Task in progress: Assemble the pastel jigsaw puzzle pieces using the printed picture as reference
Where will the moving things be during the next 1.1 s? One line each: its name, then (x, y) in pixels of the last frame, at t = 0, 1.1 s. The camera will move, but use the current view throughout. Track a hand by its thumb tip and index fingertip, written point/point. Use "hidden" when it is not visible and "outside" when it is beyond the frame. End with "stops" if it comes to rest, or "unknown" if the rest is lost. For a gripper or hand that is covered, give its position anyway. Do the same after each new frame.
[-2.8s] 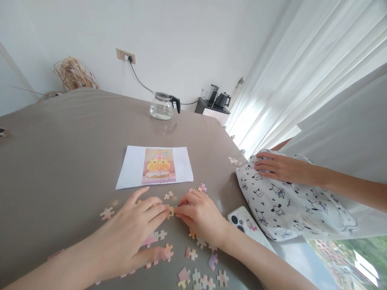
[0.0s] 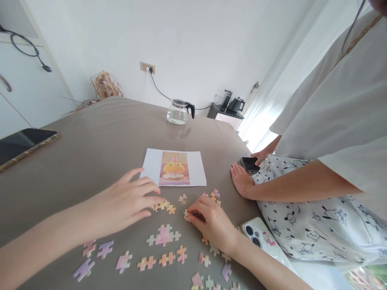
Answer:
joined yellow puzzle pieces: (155, 206) (145, 213)
left hand: (148, 205)/(162, 203) (154, 199)/(152, 204)

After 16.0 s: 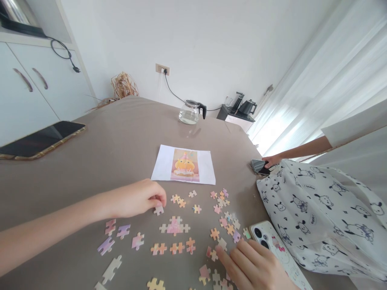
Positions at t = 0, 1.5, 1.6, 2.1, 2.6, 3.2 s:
pale pink puzzle piece: (159, 209) (165, 203) (165, 202) (166, 207) (165, 206) (173, 199)
left hand: (159, 202)/(161, 212) (158, 207)/(166, 203) (159, 206)/(166, 203) (154, 208)/(170, 207) (157, 205)/(165, 209) (161, 207)/(160, 211)

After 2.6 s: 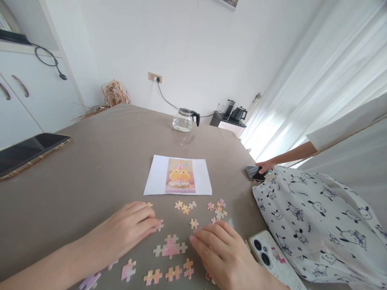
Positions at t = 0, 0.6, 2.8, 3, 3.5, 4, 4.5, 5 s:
small yellow-pink puzzle piece: (194, 224) (194, 224) (194, 224) (194, 224) (194, 224) (194, 224) (201, 224) (207, 225)
pale pink puzzle piece: (160, 225) (168, 217) stops
right hand: (204, 254)/(189, 241) (202, 249)/(191, 239) (216, 222)/(208, 222) (213, 225)/(206, 225) (212, 227)/(205, 223) (212, 231)/(201, 224) (215, 233)/(202, 225) (217, 242)/(207, 228)

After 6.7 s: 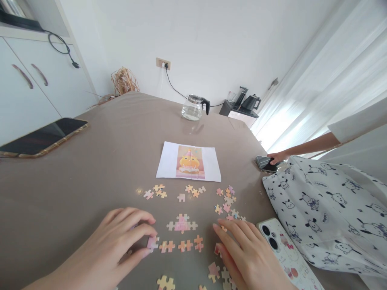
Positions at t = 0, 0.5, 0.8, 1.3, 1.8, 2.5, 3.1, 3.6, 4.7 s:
pink and lilac puzzle piece: (152, 242) (153, 246) (154, 246) (154, 246) (154, 245) (153, 250) (153, 251) stops
left hand: (144, 241)/(148, 240) (144, 244)/(149, 244) (147, 244)/(152, 244) (150, 244)/(154, 245) (148, 244)/(153, 243) (147, 246)/(153, 246) (146, 247)/(150, 244) (149, 248)/(152, 246) (148, 248)/(150, 248)
right hand: (226, 241)/(214, 230) (212, 242)/(202, 234) (184, 244)/(182, 242) (174, 240)/(175, 250) (175, 239)/(174, 249) (172, 237)/(171, 246) (170, 237)/(171, 243) (169, 238)/(170, 244) (168, 237)/(169, 246)

